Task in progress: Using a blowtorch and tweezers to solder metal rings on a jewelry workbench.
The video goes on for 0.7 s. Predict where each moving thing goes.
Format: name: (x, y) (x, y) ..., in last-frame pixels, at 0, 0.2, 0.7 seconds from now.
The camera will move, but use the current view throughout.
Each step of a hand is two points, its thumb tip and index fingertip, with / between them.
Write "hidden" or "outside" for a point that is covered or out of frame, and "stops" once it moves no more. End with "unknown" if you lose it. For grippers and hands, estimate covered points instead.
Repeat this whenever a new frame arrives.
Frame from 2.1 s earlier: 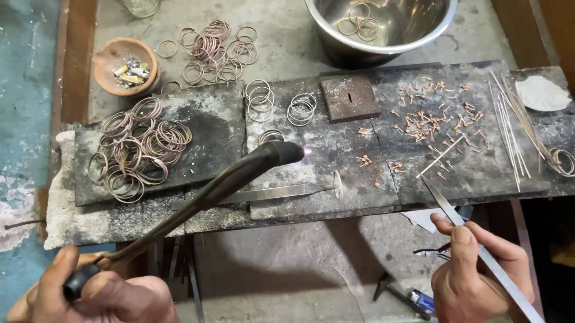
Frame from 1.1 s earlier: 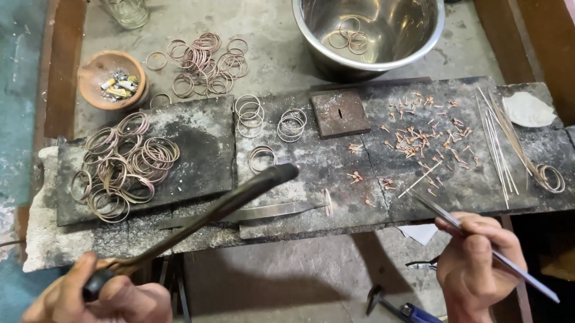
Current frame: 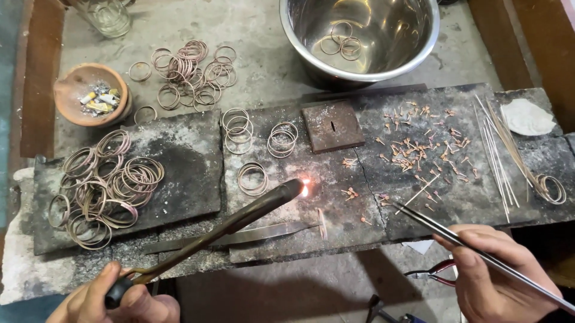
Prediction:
long steel tweezers: (481, 255) (451, 272) (465, 261)
right hand: (457, 242)/(469, 234) (438, 266)/(441, 254) (451, 256)/(452, 242)

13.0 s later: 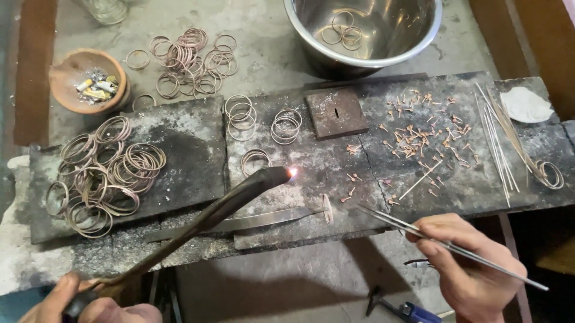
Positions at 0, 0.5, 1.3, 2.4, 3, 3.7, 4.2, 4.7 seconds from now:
brass blowtorch: (190, 231) (189, 233) (188, 237) (194, 258) (178, 252) (206, 271) (224, 277) (226, 280)
long steel tweezers: (452, 247) (456, 234) (424, 249) (397, 283) (399, 281) (428, 256) (424, 254) (423, 255)
small copper pin: (346, 198) (346, 198) (334, 213) (318, 230) (319, 224) (343, 208) (342, 210) (340, 211)
left hand: (118, 313)/(109, 308) (94, 309)/(65, 279) (79, 320)/(58, 291) outside/(43, 319) outside/(35, 318) outside (79, 311)/outside outside
right hand: (422, 244)/(427, 229) (434, 231)/(432, 219) (399, 242)/(400, 233) (381, 278)/(386, 270) (385, 276)/(388, 268) (415, 254)/(414, 235) (406, 253)/(409, 240) (405, 253)/(408, 239)

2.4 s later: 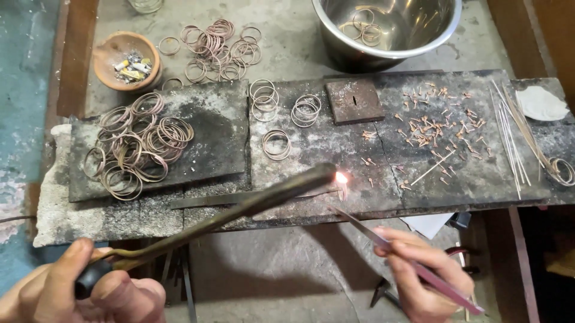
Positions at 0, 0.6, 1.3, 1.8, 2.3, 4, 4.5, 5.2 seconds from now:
brass blowtorch: (216, 221) (201, 215) (221, 243) (237, 253) (240, 252) (241, 256) (247, 259) (241, 257)
long steel tweezers: (406, 260) (408, 258) (437, 239) (434, 237) (432, 237) (428, 228) stops
small copper pin: (331, 209) (332, 204) (356, 191) (355, 193) (352, 194) stops
left hand: (112, 279)/(85, 256) (108, 283)/(77, 255) (105, 291)/(102, 284) (104, 269)/(120, 290) (156, 307)/(130, 291) (137, 310)/(110, 279) (153, 298)/(120, 278) (130, 307)/(95, 258)
right hand: (391, 256)/(396, 248) (395, 254)/(397, 246) (425, 236)/(425, 219) (415, 235)/(419, 223) (414, 235)/(418, 223) (416, 230)/(417, 214) stops

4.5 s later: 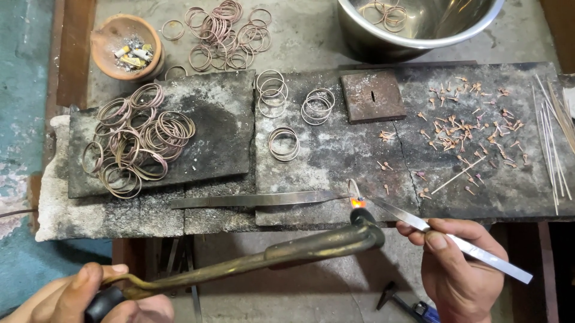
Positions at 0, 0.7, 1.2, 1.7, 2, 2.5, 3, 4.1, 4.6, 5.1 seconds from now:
left hand: (152, 300)/(117, 282) (130, 307)/(92, 259) (114, 307)/(95, 276) (120, 301)/(104, 279) (109, 297)/(94, 264) (104, 305)/(97, 272) (113, 306)/(83, 269) (124, 303)/(107, 286) unknown

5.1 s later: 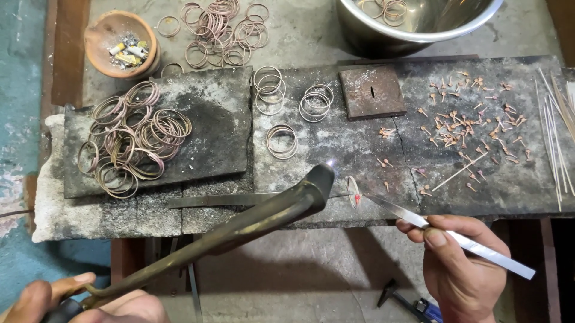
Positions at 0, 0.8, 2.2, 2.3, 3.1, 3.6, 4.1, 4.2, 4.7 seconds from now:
brass blowtorch: hidden (175, 173) (368, 121) (370, 123) (371, 124) (369, 131) (301, 130) (253, 157) (262, 245)
long steel tweezers: (450, 234) (439, 249) (462, 274) (450, 239) (445, 228) (452, 233) (415, 293) (415, 292) (406, 281)
flat steel clamping tweezers: (255, 198) (255, 198) (264, 200) (265, 199) (264, 200) (264, 201) (263, 210) stops
right hand: (433, 237)/(437, 221) (409, 240)/(419, 226) (438, 248)/(420, 242) (438, 229)/(429, 222) (422, 214)/(414, 212) (435, 220)/(425, 219) (402, 289)/(411, 276) (399, 286)/(405, 269) (400, 285)/(407, 267)

